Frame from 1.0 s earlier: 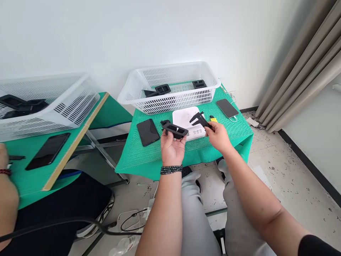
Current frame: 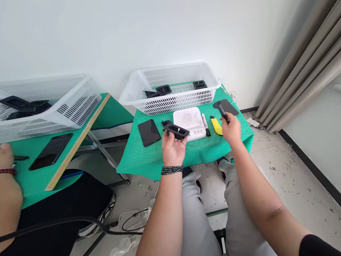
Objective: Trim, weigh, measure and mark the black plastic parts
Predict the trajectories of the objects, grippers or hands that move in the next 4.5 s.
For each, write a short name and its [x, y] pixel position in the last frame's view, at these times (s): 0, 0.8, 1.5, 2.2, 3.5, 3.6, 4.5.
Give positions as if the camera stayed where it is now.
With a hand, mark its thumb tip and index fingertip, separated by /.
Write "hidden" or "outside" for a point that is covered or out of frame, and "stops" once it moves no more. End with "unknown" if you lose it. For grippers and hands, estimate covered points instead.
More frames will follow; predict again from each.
black rectangular plastic part: [177, 131] [179, 131] [180, 131] [180, 131] [194, 132] [196, 132] [206, 131]
black caliper: [222, 112] [220, 120] [221, 119] [215, 121] [214, 118] stops
left hand: [171, 130]/[170, 128] [174, 131]/[172, 128] [175, 131]/[172, 128] [175, 131]/[172, 128] [176, 128]/[182, 124] [175, 126]/[177, 123] unknown
right hand: [223, 119]/[219, 114] [226, 127]/[226, 121] [224, 125]/[222, 120] [226, 137]/[218, 124] [196, 127]/[197, 135] [198, 125]/[198, 131] [211, 124]/[209, 123]

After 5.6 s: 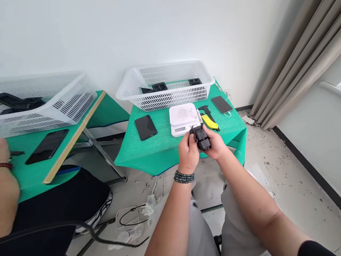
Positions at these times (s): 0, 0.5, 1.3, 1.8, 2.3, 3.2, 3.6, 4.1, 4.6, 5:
black rectangular plastic part: [202, 139] [201, 138] [206, 137] [206, 127] [206, 137] [206, 146] [210, 139] [209, 137] [205, 148] [210, 135]
small black cloth: [193, 132] [192, 125] [200, 130] [196, 132] [198, 134] [199, 135] [198, 134] [201, 134] [197, 138] [201, 138]
left hand: [192, 134]/[197, 139] [190, 125]/[195, 134] [198, 128]/[195, 140] [198, 128]/[201, 139] [202, 131]/[199, 142] [202, 132]/[198, 142] [199, 131]/[197, 142] [202, 132]/[198, 142] [203, 136]/[201, 142] [209, 137]/[207, 134]
right hand: [199, 122]/[196, 131] [199, 122]/[198, 130] [198, 123]/[200, 135] [214, 115]/[209, 118] [204, 123]/[204, 126] [196, 126]/[195, 135] [209, 121]/[203, 124] [203, 125]/[207, 129] [197, 137]/[197, 134] [211, 118]/[207, 122]

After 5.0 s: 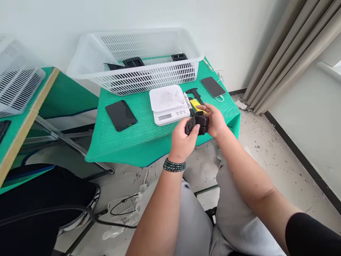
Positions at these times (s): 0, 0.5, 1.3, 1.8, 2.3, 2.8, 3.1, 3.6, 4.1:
black rectangular plastic part: [200, 123] [194, 118] [181, 147] [191, 136] [188, 136] [194, 130] [195, 129] [193, 126] [199, 120]
small black cloth: [189, 127] [194, 128] [171, 130] [184, 123] [175, 121] [187, 122] [188, 121] [185, 119] [194, 125]
left hand: [199, 125]/[196, 122] [190, 123]/[194, 126] [160, 116]/[169, 120] [178, 116]/[184, 111] [171, 125]/[177, 113] [184, 128]/[190, 110] [184, 125]/[186, 107] [182, 117]/[183, 115] [192, 123]/[192, 132]
right hand: [200, 103]/[196, 108] [196, 106]/[194, 112] [173, 133]/[171, 142] [183, 120]/[184, 125] [179, 118]/[183, 126] [187, 116]/[191, 122] [189, 113]/[192, 119] [190, 110]/[192, 115] [200, 106]/[201, 112]

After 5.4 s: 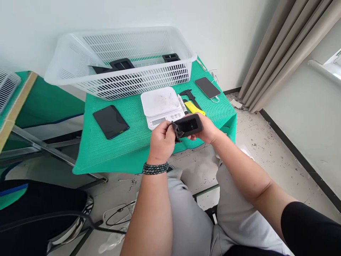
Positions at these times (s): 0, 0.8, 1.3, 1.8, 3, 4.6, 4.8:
black rectangular plastic part: [188, 125] [189, 126] [186, 126] [184, 128] [176, 128] [171, 124] [171, 124]
small black cloth: [176, 131] [179, 124] [177, 125] [174, 125] hidden hidden [162, 127]
right hand: [185, 111]/[184, 121] [187, 117]/[185, 118] [188, 119]/[184, 119] [188, 118]/[183, 117] [176, 121]/[182, 124] [179, 130]/[172, 123] [177, 133]/[170, 122]

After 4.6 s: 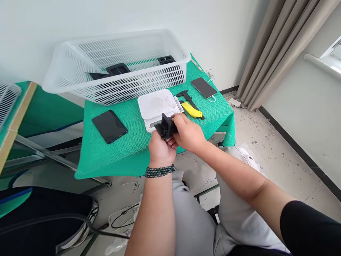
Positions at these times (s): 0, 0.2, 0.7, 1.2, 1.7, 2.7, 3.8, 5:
black rectangular plastic part: [168, 126] [168, 126] [179, 125] [182, 121] [179, 124] [179, 129] [180, 124] [183, 130]
small black cloth: hidden [159, 129] [172, 129] [178, 129] [173, 131] [168, 128] hidden [177, 125]
right hand: [177, 131]/[169, 125] [174, 134]/[167, 124] [176, 136]/[174, 122] [180, 131]/[180, 117] [178, 138]/[176, 121] [177, 139]/[177, 129] [177, 131]/[179, 127] [179, 131]/[177, 128]

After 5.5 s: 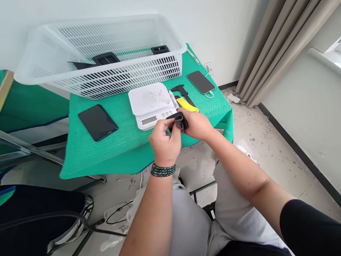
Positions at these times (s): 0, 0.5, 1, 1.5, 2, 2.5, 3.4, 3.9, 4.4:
black rectangular plastic part: [178, 120] [179, 124] [180, 126] [176, 125] [178, 128] [178, 127] [173, 125] [178, 118] [173, 118]
small black cloth: [180, 121] [181, 127] [177, 127] hidden hidden hidden hidden [137, 123] [129, 123]
left hand: [177, 122]/[176, 122] [182, 128]/[184, 127] [179, 127]/[179, 130] [181, 130]/[179, 129] [181, 130]/[179, 132] [178, 129]/[178, 133] [169, 125]/[168, 131] [124, 125]/[124, 129] [124, 122]/[115, 116]
right hand: [178, 126]/[177, 120] [180, 128]/[177, 123] [181, 128]/[179, 126] [179, 128]/[170, 125] [181, 131]/[171, 127] [180, 130]/[168, 127] [173, 125]/[164, 124] [178, 119]/[167, 110] [173, 122]/[165, 112]

